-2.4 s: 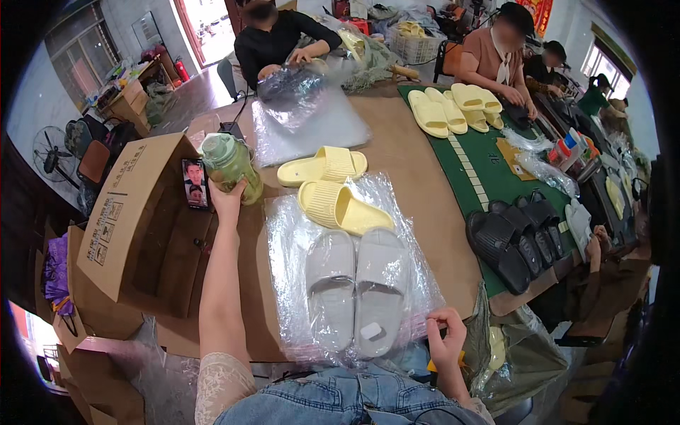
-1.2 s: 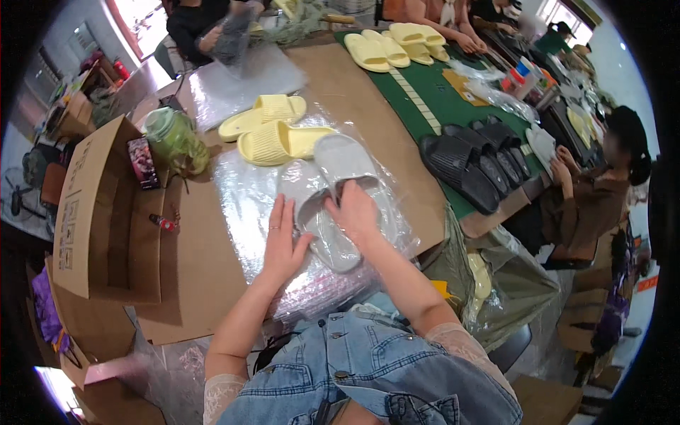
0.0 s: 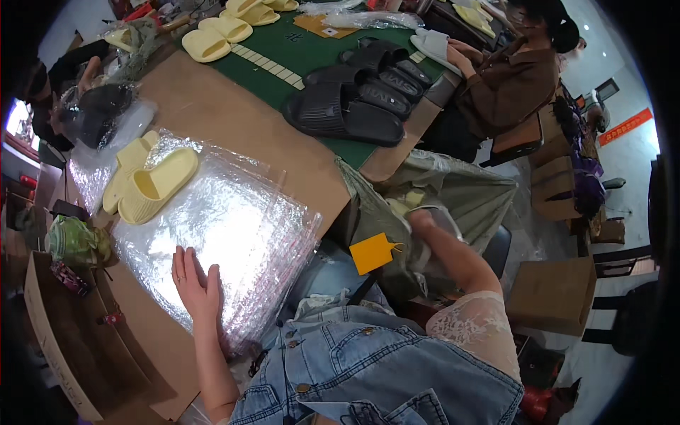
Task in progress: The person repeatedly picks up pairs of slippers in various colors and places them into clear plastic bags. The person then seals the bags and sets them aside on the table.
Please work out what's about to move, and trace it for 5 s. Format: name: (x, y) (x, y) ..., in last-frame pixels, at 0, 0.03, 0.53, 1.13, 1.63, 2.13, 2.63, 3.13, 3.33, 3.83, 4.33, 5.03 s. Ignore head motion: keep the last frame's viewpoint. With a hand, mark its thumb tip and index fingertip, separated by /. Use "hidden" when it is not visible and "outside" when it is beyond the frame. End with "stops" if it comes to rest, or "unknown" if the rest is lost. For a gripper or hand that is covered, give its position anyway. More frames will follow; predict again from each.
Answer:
pair of black slippers: (346, 104) (346, 104) (346, 104) (346, 104) (344, 107) (332, 131) (300, 234) (311, 237) (318, 234) (344, 220) (285, 256) (235, 245)
clear plastic bag: hidden hidden hidden hidden hidden hidden (205, 250) (205, 250) (207, 253) (217, 260) (217, 262) (222, 264)
left hand: (211, 270)/(187, 251) (210, 271)/(187, 252) (210, 272)/(188, 254) (218, 265)/(194, 250) (227, 275)/(199, 257) (231, 273)/(222, 259) (230, 259)/(216, 246) (228, 252)/(215, 242) (259, 261)/(240, 237) (194, 247)/(201, 241) (208, 243)/(208, 237) (285, 289)/(286, 281)
right hand: (413, 226)/(416, 221) (405, 227)/(407, 222) (417, 223)/(424, 219) (232, 175)/(230, 167) (363, 106)/(369, 80) (338, 119)/(349, 116) (313, 223)/(296, 209) (321, 229)/(308, 214) (330, 225)/(321, 210) (358, 217)/(350, 203) (307, 253)/(296, 240) (248, 249)/(258, 238)

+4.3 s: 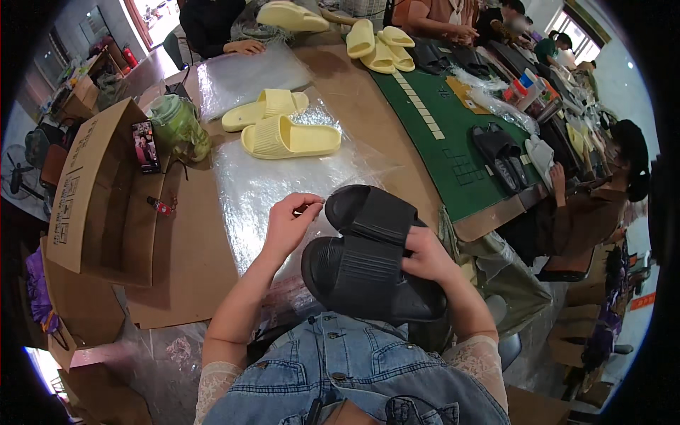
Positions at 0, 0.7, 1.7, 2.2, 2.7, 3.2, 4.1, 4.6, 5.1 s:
pair of black slippers: (370, 255) (333, 224) (355, 195) (357, 196) (346, 194) (507, 283) hidden hidden hidden
pair of black slippers: (499, 156) (499, 156) (499, 156) (499, 156) (499, 156) (499, 156) (499, 156) (434, 181) (435, 230)
clear plastic bag: (313, 225) (327, 226) (357, 209) (358, 203) (349, 200) (506, 285) hidden hidden hidden
left hand: (317, 206)/(319, 202) (376, 270)/(382, 265) (347, 251)/(345, 229) (320, 227)/(308, 196) (313, 222)/(302, 194) (301, 217)/(293, 197) (308, 223)/(297, 200) (317, 223)/(306, 199) (306, 274)/(300, 236)
right hand: (392, 261)/(390, 247) (345, 233)/(357, 229) (388, 276)/(382, 246) (385, 196)/(399, 202) (352, 190)/(364, 189) (523, 279)/(518, 272) (471, 277)/(471, 283) (442, 180)/(449, 176) (442, 225)/(442, 215)

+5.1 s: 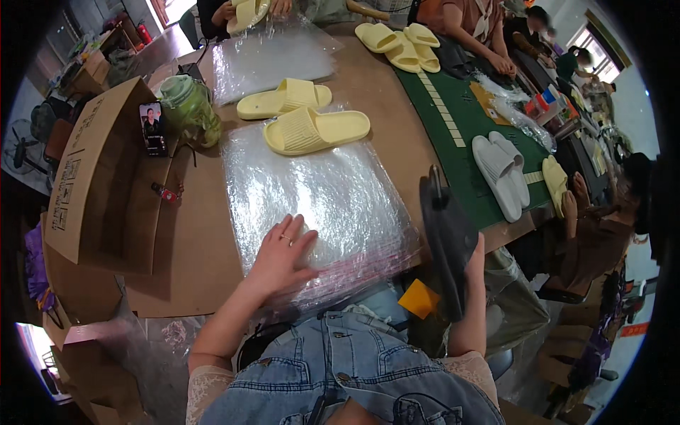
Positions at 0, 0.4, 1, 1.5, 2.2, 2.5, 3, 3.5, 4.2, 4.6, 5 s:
pair of black slippers: (446, 239) (428, 256) (417, 281) (417, 290) (384, 278) (382, 273) (383, 259) (373, 251) (329, 194) stops
clear plastic bag: (319, 212) (315, 216) (318, 223) (320, 223) (327, 228) (325, 229) (330, 227) (334, 223) (348, 218) (349, 216) (339, 217)
left hand: (313, 273)/(311, 233) (325, 250)/(319, 231) (315, 216)/(317, 212) (340, 246)/(338, 220) (342, 211)/(342, 208) (351, 222)/(351, 213) (354, 223)/(355, 215) (360, 225)/(361, 218) (397, 291)/(399, 282) (356, 263)/(352, 234) (302, 197)/(282, 168)
right hand: (455, 236)/(456, 226) (439, 253)/(433, 243) (426, 280)/(419, 267) (426, 285)/(419, 271) (406, 281)/(402, 264) (395, 282)/(405, 272) (395, 264)/(407, 257) (377, 254)/(389, 252) (325, 184)/(337, 186) (356, 252)/(358, 221) (390, 221)/(391, 227)

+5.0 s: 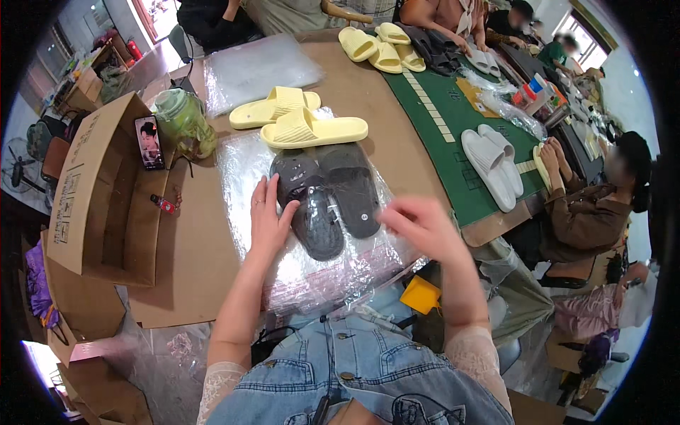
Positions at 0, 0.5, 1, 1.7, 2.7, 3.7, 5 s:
pair of black slippers: (325, 197) (321, 192) (346, 197) (499, 300) hidden hidden hidden
pair of gray slippers: (492, 165) (492, 165) (492, 165) (492, 165) (492, 165) (465, 189) (380, 263)
clear plastic bag: (331, 218) (326, 208) (349, 207) (499, 307) hidden hidden hidden
left hand: (296, 202)/(275, 175) (293, 205)/(271, 179) (290, 204)/(271, 180) (277, 207)/(266, 187) (286, 212)/(272, 191) (316, 232)/(298, 194) (348, 225)/(350, 217)
right hand: (381, 217)/(383, 224) (316, 191)/(337, 183) (346, 193)/(357, 192) (516, 298)/(522, 295) (501, 226)/(497, 225) (471, 186)/(474, 190) (386, 267)/(394, 260)

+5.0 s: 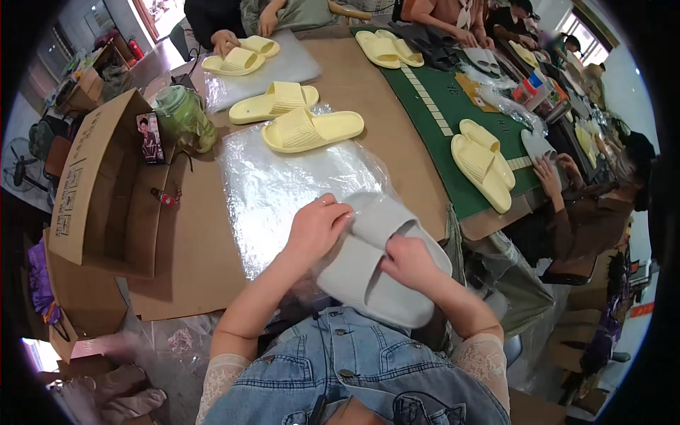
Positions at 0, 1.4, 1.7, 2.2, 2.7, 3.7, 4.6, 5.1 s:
pair of gray slippers: (377, 255) (323, 188) (338, 176) (344, 182) (337, 178) (504, 306) (478, 303) hidden
clear plastic bag: (319, 215) (334, 208) (344, 199) (347, 197) (341, 189) (502, 313) (476, 299) hidden
left hand: (346, 217)/(348, 209) (385, 274)/(394, 264) (374, 256)/(382, 239) (310, 215)/(291, 184) (307, 214)/(291, 186) (295, 211)/(284, 187) (296, 215)/(285, 190) (309, 214)/(297, 191)
right hand: (383, 260)/(392, 252) (325, 198)/(335, 193) (335, 177)/(347, 164) (413, 225)/(410, 232) (333, 175)/(348, 176) (519, 297)/(526, 301) (489, 266)/(490, 266) (497, 169)/(499, 163)

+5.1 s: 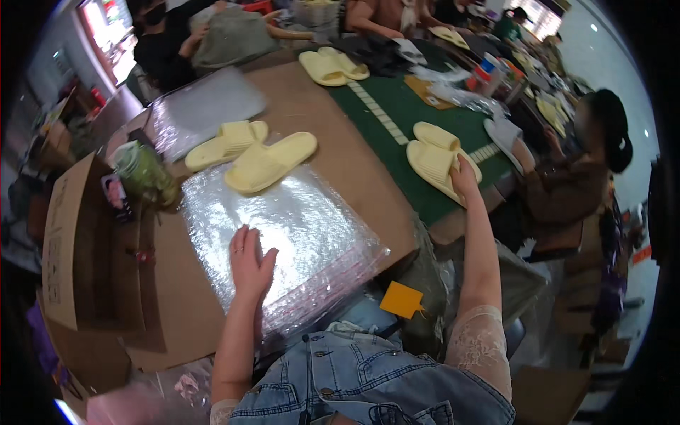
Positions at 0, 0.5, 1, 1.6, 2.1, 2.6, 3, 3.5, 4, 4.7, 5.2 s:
pair of yellow slippers: (442, 159) (402, 193) (404, 203) (345, 277) (304, 271) (289, 222) (291, 227) (287, 224) (299, 230) (500, 288) (450, 267)
clear plastic bag: (278, 246) (278, 246) (278, 246) (279, 251) (289, 255) (299, 240) (299, 245) (295, 237) (305, 241) (499, 296) (452, 270)
left hand: (273, 252)/(256, 232) (281, 263)/(259, 237) (291, 273)/(289, 255) (285, 250)/(285, 244) (311, 265)/(312, 255) (337, 313)/(345, 295) (276, 258)/(257, 223) (279, 259)/(256, 224) (262, 252)/(250, 232) stops
right hand: (454, 163)/(455, 156) (407, 194)/(418, 195) (418, 209)/(423, 212) (364, 277)/(375, 269) (316, 271)/(324, 260) (290, 235)/(297, 219) (398, 343)/(372, 337) (285, 228)/(302, 219) (299, 230)/(308, 226) (509, 280)/(514, 283) (460, 240)/(467, 234)

